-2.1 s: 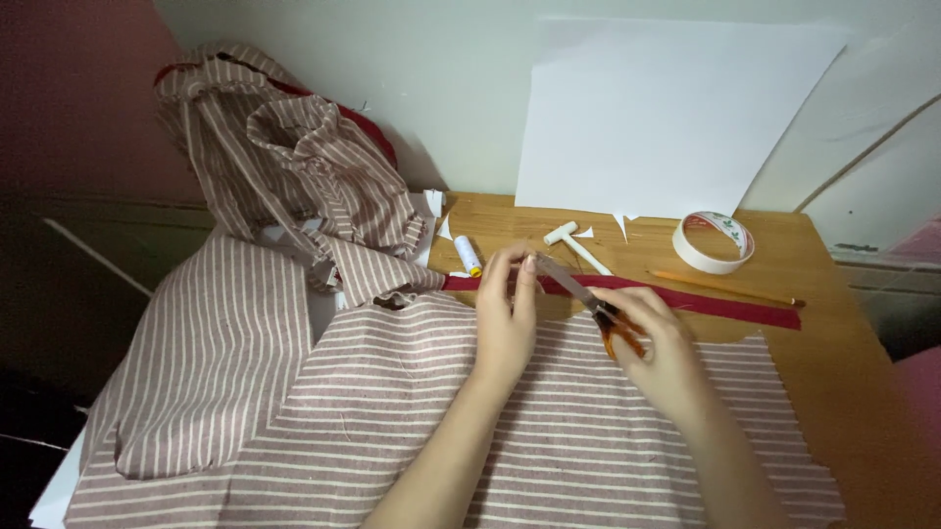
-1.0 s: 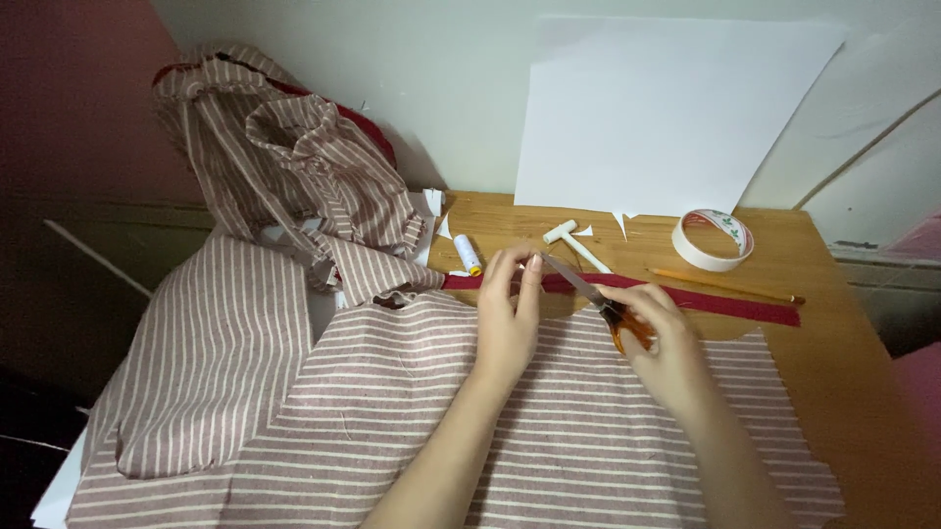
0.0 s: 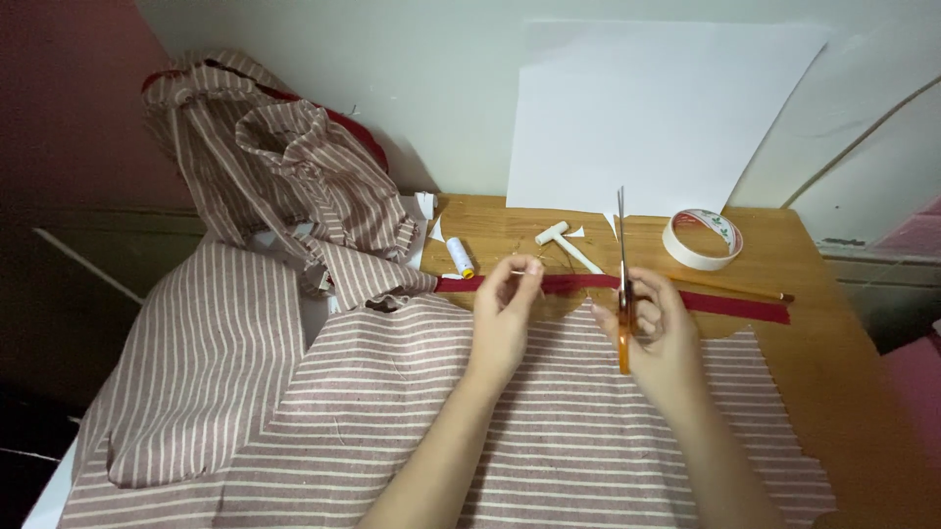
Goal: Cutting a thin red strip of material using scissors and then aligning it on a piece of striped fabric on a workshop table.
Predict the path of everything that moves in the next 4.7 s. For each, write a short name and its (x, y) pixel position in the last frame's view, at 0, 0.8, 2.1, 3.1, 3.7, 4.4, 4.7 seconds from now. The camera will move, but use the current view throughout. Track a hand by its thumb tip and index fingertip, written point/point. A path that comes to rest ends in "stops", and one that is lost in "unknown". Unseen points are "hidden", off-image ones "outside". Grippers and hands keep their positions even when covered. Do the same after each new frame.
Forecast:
orange-handled scissors: (623, 291) (645, 302) (653, 300) (660, 298) (675, 295) (712, 299) (711, 297)
thin golden sewing thread: (535, 270) (598, 294) (607, 299) (594, 284) (613, 292) (624, 296) (623, 296)
left hand: (537, 269)/(545, 270) (592, 303)/(598, 293) (597, 317)/(611, 302) (571, 280)/(580, 268) (605, 320)/(605, 284) (592, 315)/(595, 306) (590, 314)/(594, 307)
right hand: (600, 318)/(633, 273) (608, 308)/(647, 290) (618, 307)/(651, 291) (626, 306)/(658, 290) (626, 302)/(666, 284) (669, 282)/(724, 277) (661, 284)/(716, 280)

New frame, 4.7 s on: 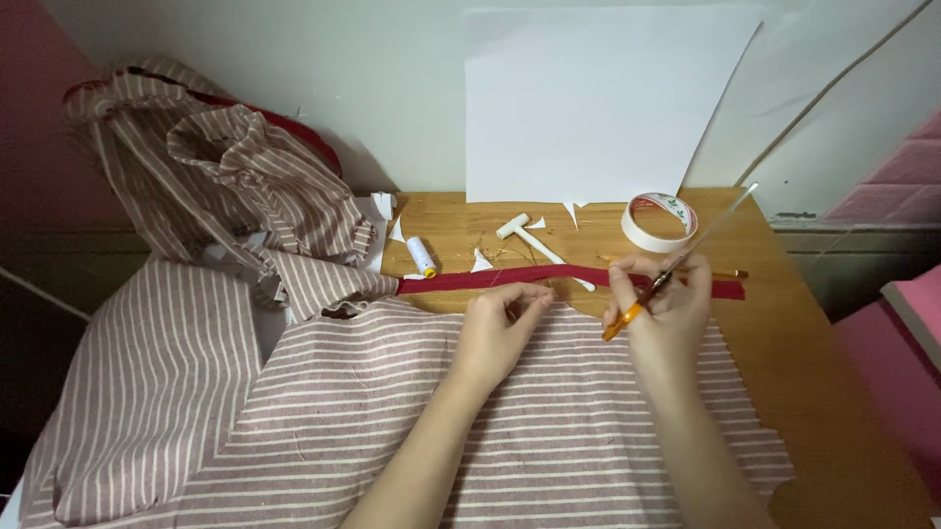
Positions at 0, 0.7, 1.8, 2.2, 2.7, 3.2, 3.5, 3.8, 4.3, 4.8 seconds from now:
orange-handled scissors: (662, 279) (616, 284) (611, 284) (610, 283) (618, 281) (609, 284) (613, 283) (612, 282) (609, 285) (604, 285)
thin golden sewing thread: (579, 284) (561, 289) (562, 291) (560, 292) (559, 283) stops
left hand: (549, 304)/(553, 296) (555, 303)/(558, 295) (558, 305)/(563, 294) (557, 305)/(561, 294) (549, 292)/(551, 284) (544, 286)/(546, 277) (543, 288)/(547, 280) (542, 285)/(544, 279) (544, 287)/(544, 286) (545, 294)/(548, 288)
right hand: (614, 269)/(665, 262) (574, 289)/(615, 272) (570, 295)/(607, 277) (570, 296)/(607, 277) (576, 291)/(614, 272) (565, 301)/(606, 279) (573, 294)/(613, 276) (573, 291)/(610, 273) (571, 294)/(606, 273) (568, 294)/(598, 275)

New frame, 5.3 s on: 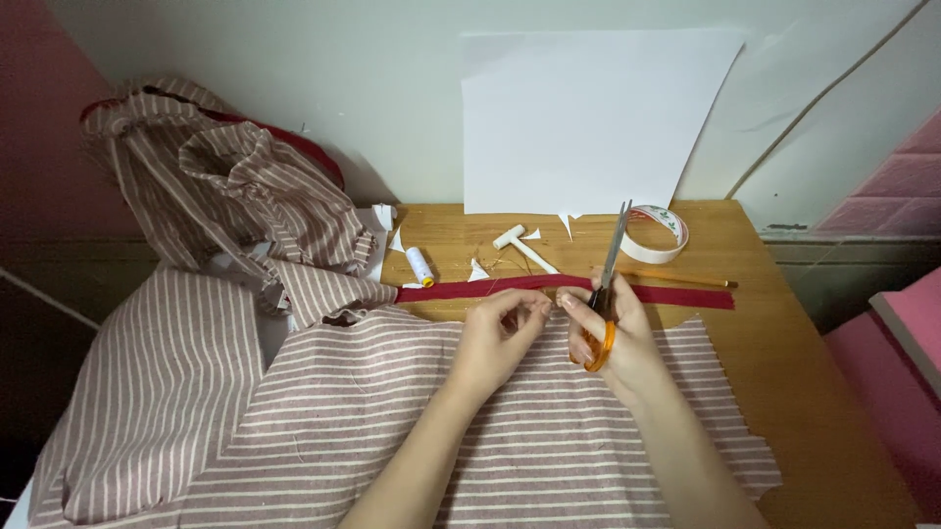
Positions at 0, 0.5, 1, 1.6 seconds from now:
left hand: (544, 317)/(550, 306) (547, 323)/(556, 312) (538, 306)/(542, 299) (521, 282)/(529, 277)

